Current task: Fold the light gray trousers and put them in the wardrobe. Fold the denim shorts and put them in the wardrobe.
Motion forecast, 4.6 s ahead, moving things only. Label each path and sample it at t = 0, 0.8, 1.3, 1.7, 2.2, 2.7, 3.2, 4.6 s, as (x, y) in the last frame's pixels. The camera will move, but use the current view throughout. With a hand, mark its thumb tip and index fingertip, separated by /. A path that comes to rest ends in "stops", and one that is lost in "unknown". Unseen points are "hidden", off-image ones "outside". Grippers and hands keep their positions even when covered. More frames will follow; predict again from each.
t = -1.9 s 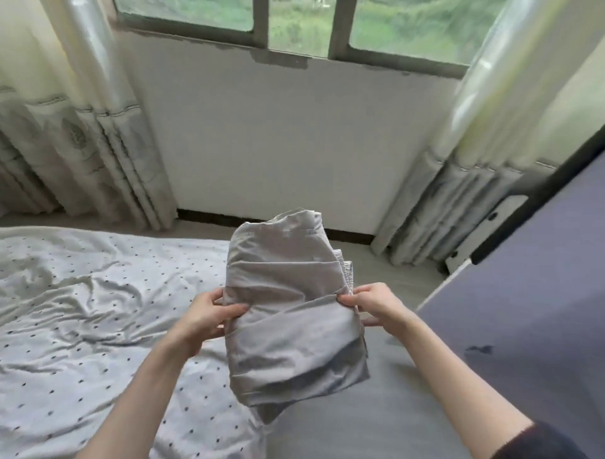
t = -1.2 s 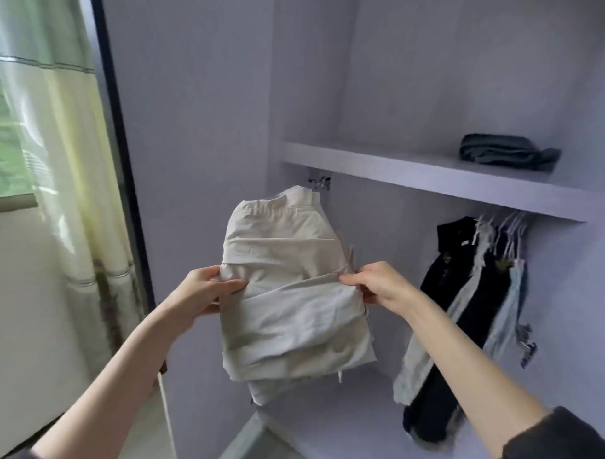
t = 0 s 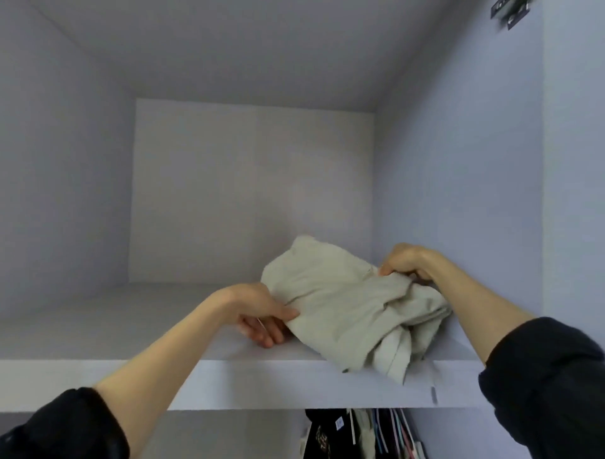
light gray trousers: (350, 305) (357, 313) (357, 311) (352, 323) (352, 323) hidden hidden hidden
left hand: (298, 315)/(282, 330) (334, 311)/(327, 310) (345, 325)/(339, 299) (355, 333)/(358, 284) unknown
right hand: (377, 274)/(381, 274) (398, 319)/(383, 314) (395, 305)/(382, 299) (416, 355)/(413, 321) unknown

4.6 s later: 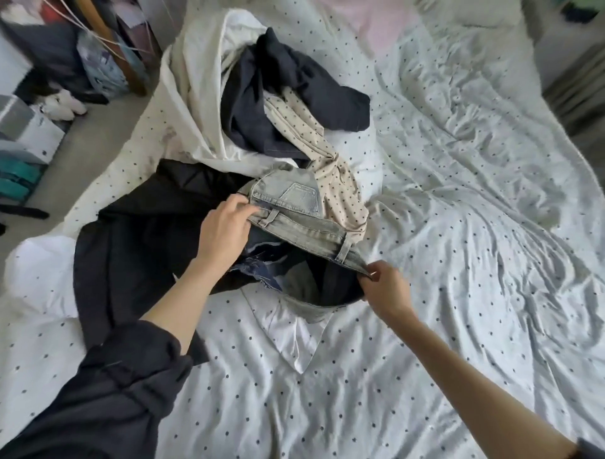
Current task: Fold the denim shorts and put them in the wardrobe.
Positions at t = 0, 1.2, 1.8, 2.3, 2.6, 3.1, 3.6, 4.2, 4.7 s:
faded denim shorts: (298, 241) (497, 388) (461, 367) (465, 362) (451, 357) (532, 391) (495, 370) (501, 377) (489, 373)
left hand: (242, 222)/(254, 209) (441, 298)/(431, 282) (447, 313)/(446, 295) (429, 300)/(428, 269) (392, 316)/(370, 300) (500, 350)/(491, 334) (529, 364)/(533, 350) (481, 362)/(498, 352) (478, 389)/(467, 383)
right hand: (365, 277)/(362, 271) (600, 323)/(582, 321) (505, 327)/(497, 319) (493, 326)/(494, 299) (449, 359)/(456, 327) (529, 358)/(507, 343) (550, 397)/(543, 401) (536, 378)/(530, 380) (519, 394)/(544, 414)

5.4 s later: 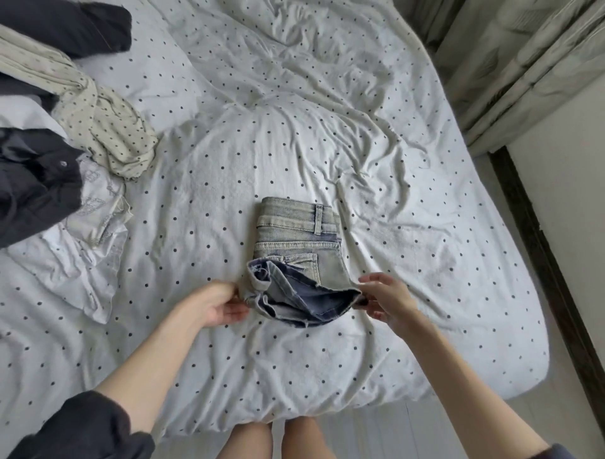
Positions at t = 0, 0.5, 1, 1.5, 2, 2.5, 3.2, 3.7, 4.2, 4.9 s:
faded denim shorts: (301, 263) (297, 271) (300, 259) (296, 232) (299, 223) (301, 229) (292, 235) (293, 235) (351, 262) hidden
left hand: (239, 293)/(247, 295) (238, 318)/(259, 298) (243, 277)/(250, 276) (244, 227)/(239, 240) (242, 205)/(239, 220) (281, 225)/(292, 215) (285, 232)/(286, 209) (273, 264)/(278, 222) (297, 262)/(335, 245) unknown
right hand: (351, 288)/(355, 282) (362, 316)/(334, 286) (360, 305)/(344, 287) (344, 233)/(344, 240) (350, 213)/(353, 228) (336, 221)/(339, 233) (293, 246)/(304, 218) (315, 254)/(307, 220) (370, 289)/(372, 264) unknown

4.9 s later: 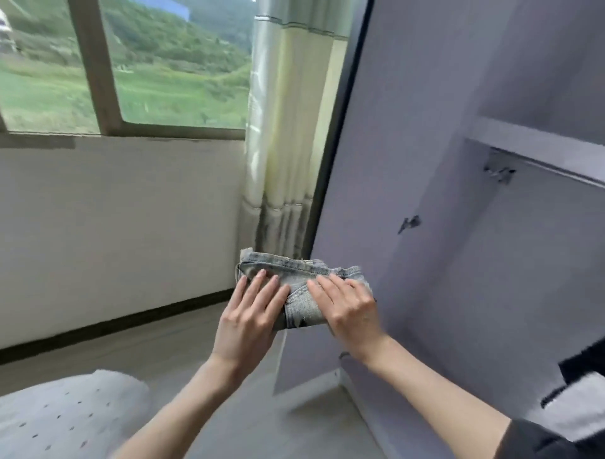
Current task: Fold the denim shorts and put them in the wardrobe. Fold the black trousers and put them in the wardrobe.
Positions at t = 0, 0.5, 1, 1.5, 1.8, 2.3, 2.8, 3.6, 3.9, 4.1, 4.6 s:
faded denim shorts: (301, 289) (542, 166) outside outside outside outside outside hidden hidden hidden hidden
left hand: (274, 308)/(282, 286) (490, 187)/(517, 163) outside outside outside outside outside outside unknown
right hand: (322, 293)/(311, 286) (585, 167)/(559, 167) outside outside outside outside outside outside unknown

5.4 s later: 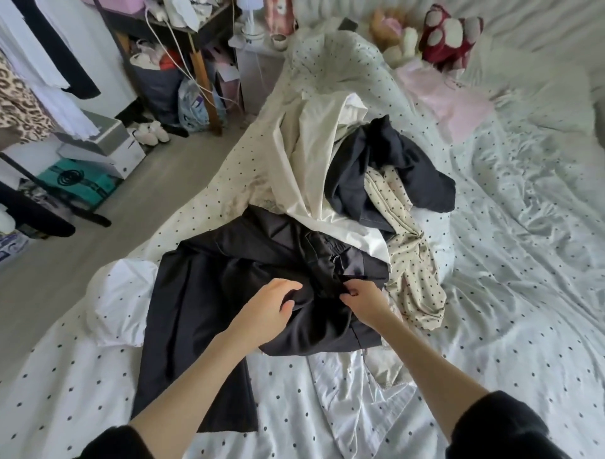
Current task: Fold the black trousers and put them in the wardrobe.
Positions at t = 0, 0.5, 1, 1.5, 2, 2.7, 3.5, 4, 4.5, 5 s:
black trousers: (246, 279) (253, 275) (259, 280) (274, 294) (291, 324) outside outside outside outside outside
left hand: (291, 298)/(301, 280) (310, 296)/(325, 296) (291, 330)/(316, 320) (360, 340)/(364, 310) (372, 425)/(362, 402) outside outside outside outside outside
right hand: (342, 296)/(338, 291) (338, 335)/(341, 337) (337, 375)/(362, 382) (371, 436)/(384, 441) outside outside outside outside outside outside

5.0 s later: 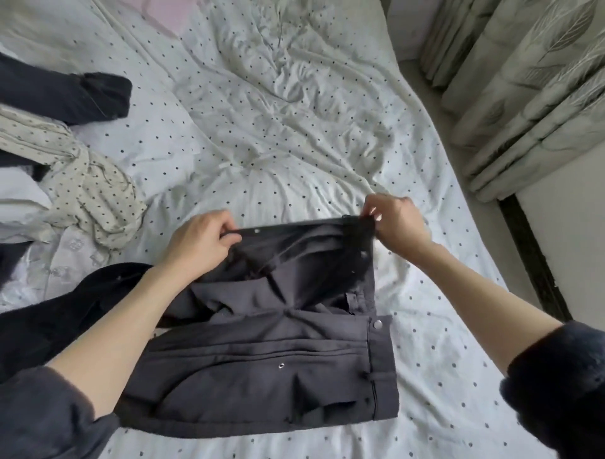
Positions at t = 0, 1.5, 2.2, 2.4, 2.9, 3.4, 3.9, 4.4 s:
black trousers: (203, 331) (208, 308) (218, 302) (236, 296) (306, 290) (288, 302) (259, 302) (240, 252)
left hand: (238, 231)/(232, 231) (304, 316)/(307, 281) (286, 320)/(293, 288) (309, 317)/(320, 286) (381, 316)/(394, 289) (203, 294)/(203, 271) (94, 311)/(98, 304) (49, 213)/(51, 197)
right hand: (381, 215)/(367, 215) (383, 343)/(401, 357) (350, 267)/(354, 269) (387, 256)/(393, 254) (491, 257)/(507, 247) (321, 277)/(332, 256) (179, 270)/(180, 255) (138, 211)/(148, 184)

